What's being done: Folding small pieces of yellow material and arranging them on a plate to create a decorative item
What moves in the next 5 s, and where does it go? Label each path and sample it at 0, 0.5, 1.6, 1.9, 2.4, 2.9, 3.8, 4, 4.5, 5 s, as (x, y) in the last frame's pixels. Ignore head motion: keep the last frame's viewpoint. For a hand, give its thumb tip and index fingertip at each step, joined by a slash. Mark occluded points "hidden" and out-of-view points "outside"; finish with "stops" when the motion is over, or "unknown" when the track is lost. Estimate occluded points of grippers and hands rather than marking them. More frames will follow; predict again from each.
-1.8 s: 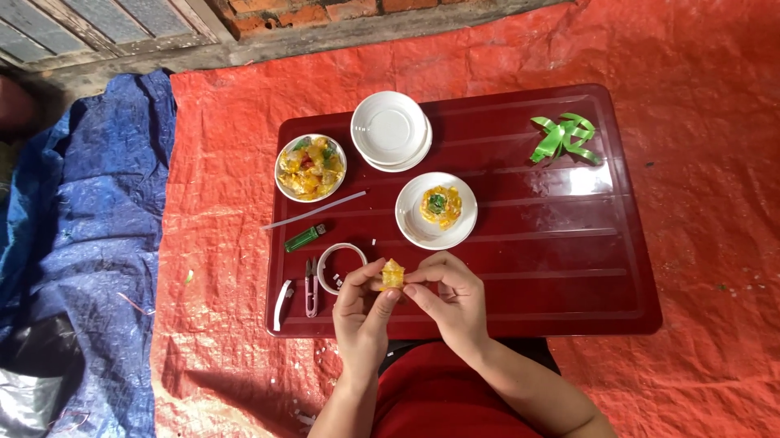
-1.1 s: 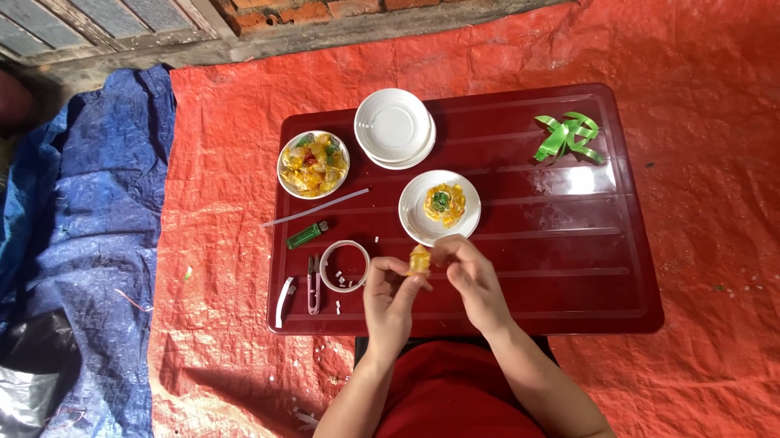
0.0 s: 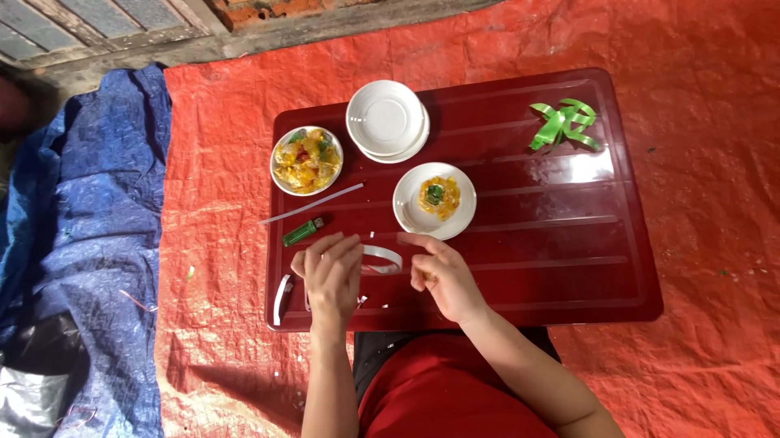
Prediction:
yellow wrapped candy: hidden hidden hidden hidden hidden (457, 270) hidden hidden (443, 284) (442, 284)
white tape roll: (378, 259) (388, 268) (392, 257) (395, 255) (401, 254) (400, 261) (389, 273) (385, 277) stops
pink thread snips: (308, 290) (308, 290) (309, 279) (292, 273) (413, 330) (419, 305) (416, 302) (415, 304) stops
left hand: (361, 250)/(365, 247) (381, 270)/(389, 271) (317, 292)/(300, 275) (299, 295)/(293, 273) (400, 313)/(439, 306) (415, 310)/(432, 326) (414, 308)/(424, 328) (412, 310)/(425, 330) (410, 315)/(426, 332) (411, 318)/(428, 326)
right hand: (416, 259)/(402, 238) (408, 274)/(398, 271) (419, 265)/(411, 266) (423, 265)/(415, 265) (434, 271)/(426, 266) (438, 280)/(427, 272) (434, 289)/(414, 288) (433, 293)/(413, 288) (428, 297)/(415, 289) (421, 296)/(413, 292)

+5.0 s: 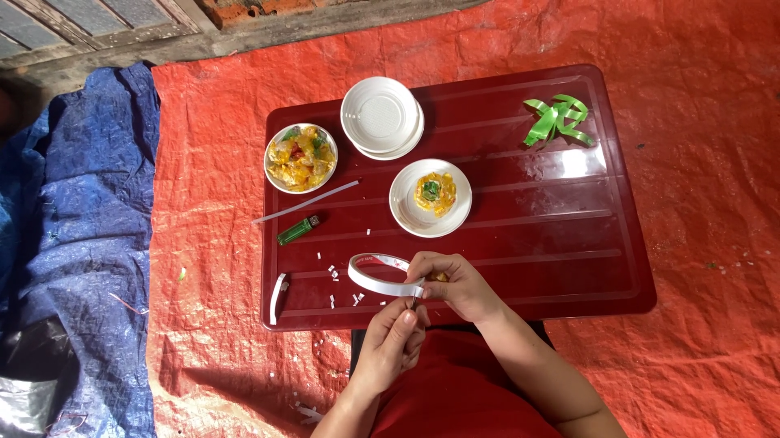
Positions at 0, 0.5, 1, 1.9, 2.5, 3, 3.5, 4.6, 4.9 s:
yellow wrapped candy: (440, 277) (438, 278) (438, 278) (446, 265) (438, 265) (444, 262) hidden (544, 225) (461, 235)
white tape roll: (383, 275) (381, 275) (382, 276) (392, 253) (341, 273) (344, 261) stops
pink thread snips: (412, 303) (413, 303) (416, 302) (347, 280) (312, 269) (294, 268) (310, 276) stops
left hand: (409, 311)/(426, 320) (410, 311)/(425, 324) (411, 312)/(426, 324) (396, 327)/(412, 317) (323, 264)/(321, 268) (306, 271)/(295, 266) (315, 276)/(296, 258) (354, 280)/(357, 278) (362, 278)/(366, 277)
right hand: (419, 290)/(411, 286) (417, 292)/(411, 288) (417, 294)/(412, 286) (431, 276)/(415, 264) (410, 272)/(398, 247) (419, 268)/(411, 257) (432, 273)/(413, 246) (536, 235)/(533, 181) (462, 239)/(474, 196)

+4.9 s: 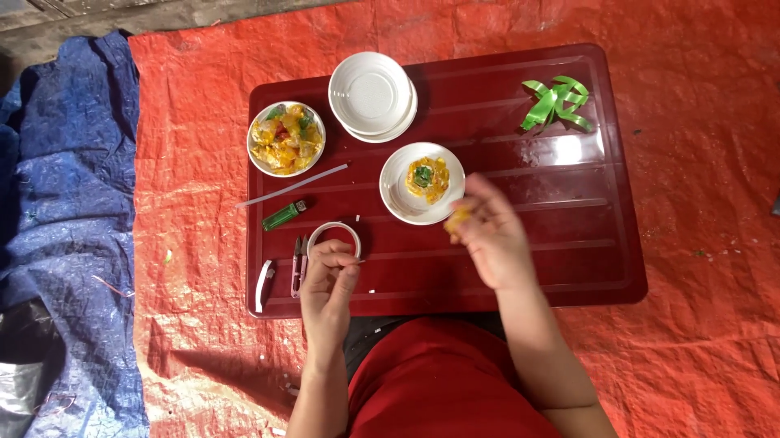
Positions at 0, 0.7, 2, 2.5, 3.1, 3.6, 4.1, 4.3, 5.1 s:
yellow wrapped candy: (457, 219) (418, 251) (419, 248) (414, 251) (420, 245) stops
left hand: (353, 266)/(358, 264) (410, 272)/(410, 268) (402, 272)/(402, 273) (390, 271)/(392, 271) (323, 243)/(330, 243) (347, 233)/(350, 236) (349, 234)/(351, 234) (349, 236)/(350, 230) (385, 235)/(393, 219)
right hand: (457, 224)/(471, 178) (423, 248)/(414, 225) (425, 247)/(420, 226) (438, 247)/(434, 225) (426, 243)/(423, 222) stops

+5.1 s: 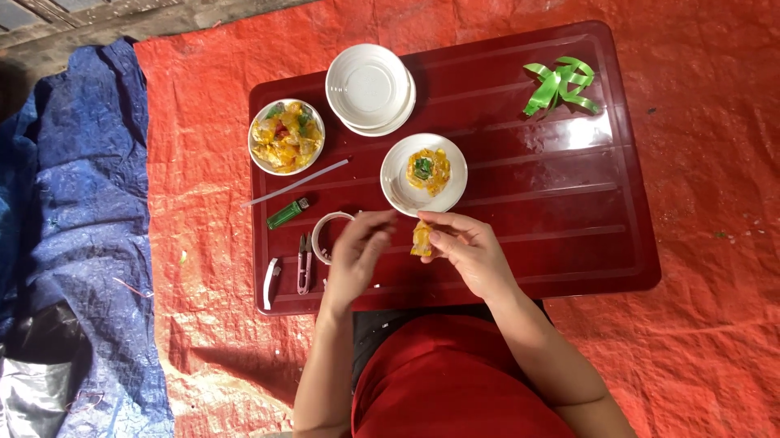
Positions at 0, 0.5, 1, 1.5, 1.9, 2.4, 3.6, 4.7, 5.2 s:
yellow wrapped candy: (422, 241) (399, 244) (405, 201) (417, 195) (417, 195) hidden hidden hidden hidden
left hand: (386, 232)/(394, 216) (399, 248)/(392, 240) (412, 206)/(406, 195) (410, 200)/(411, 192) (415, 200)/(416, 193) (414, 196)/(414, 191) (418, 206)/(401, 175) (426, 204)/(404, 163) (429, 210)/(410, 170)
right hand: (429, 235)/(419, 215) (425, 240)/(419, 220) (443, 202)/(451, 128) (433, 198)/(437, 129) (430, 200)/(440, 126) (428, 203)/(433, 131) (430, 202)/(432, 141) (430, 205)/(430, 150) (427, 207)/(429, 155)

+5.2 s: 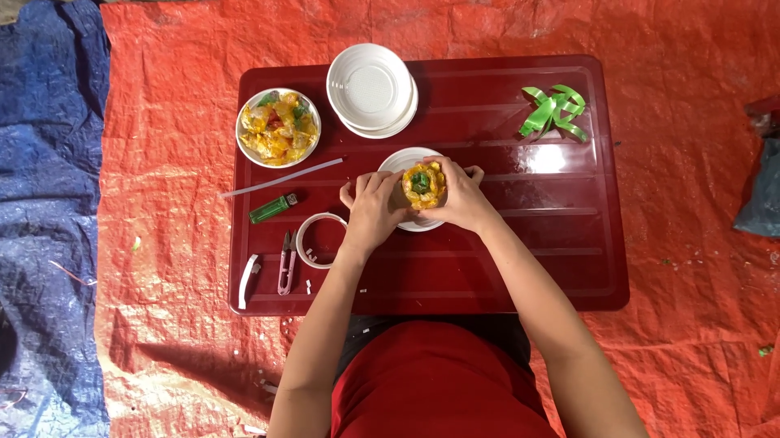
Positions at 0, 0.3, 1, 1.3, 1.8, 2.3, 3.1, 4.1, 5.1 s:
yellow candy decoration with green center: (423, 185) (421, 187) (420, 187) (418, 185) (419, 182) (417, 182) (422, 177) (419, 174) (414, 167)
left hand: (418, 215)/(401, 174) (415, 220)/(401, 175) (414, 219)/(400, 171) (414, 216)/(398, 172) (419, 215)/(396, 167) (418, 216)/(395, 166) (408, 213)/(389, 162) (418, 210)/(394, 168) (331, 216)/(336, 202)
right hand: (416, 212)/(423, 160) (422, 214)/(424, 157) (416, 221)/(428, 160) (415, 218)/(427, 160) (420, 214)/(434, 163) (420, 209)/(449, 139) (425, 207)/(453, 135) (427, 200)/(453, 136) (422, 196)/(447, 135)

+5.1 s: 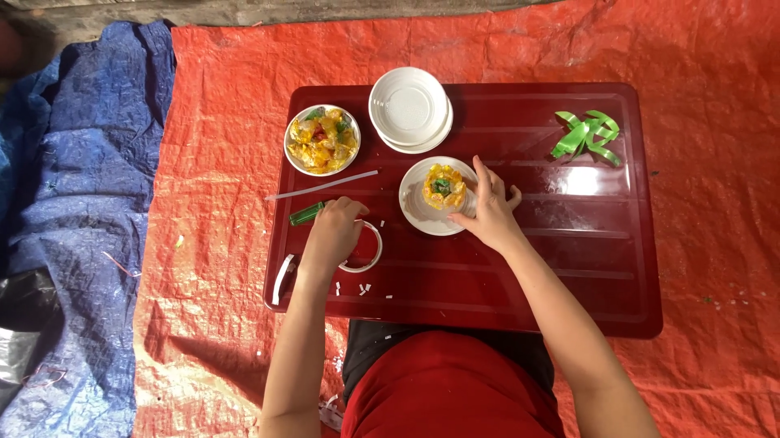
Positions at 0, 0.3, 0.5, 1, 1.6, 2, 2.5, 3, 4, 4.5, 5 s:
yellow and white wrapped candy: hidden hidden hidden hidden (304, 130) (304, 130) (304, 119) (359, 162) (451, 235) (454, 238) (441, 250)
yellow wrapped candy: hidden hidden hidden hidden hidden hidden hidden (343, 166) (419, 255) (401, 266) hidden
left hand: (361, 224)/(366, 212) (338, 205)/(340, 193) (302, 178)/(302, 167) (296, 137)/(288, 126) (306, 138)/(299, 128) (299, 138)/(298, 127) (299, 124)/(305, 116) (352, 177)/(353, 166) (424, 263)/(426, 244) (418, 262)/(425, 256) (426, 266)/(424, 251)
right hand: (448, 213)/(475, 157) (451, 215)/(475, 159) (457, 216)/(477, 162) (493, 245)/(494, 223) (512, 253)/(507, 235) (516, 254)/(511, 236) (515, 253)/(510, 236) (440, 226)/(440, 205) (460, 236)/(428, 230) (439, 253)/(449, 226) (448, 270)/(444, 244)

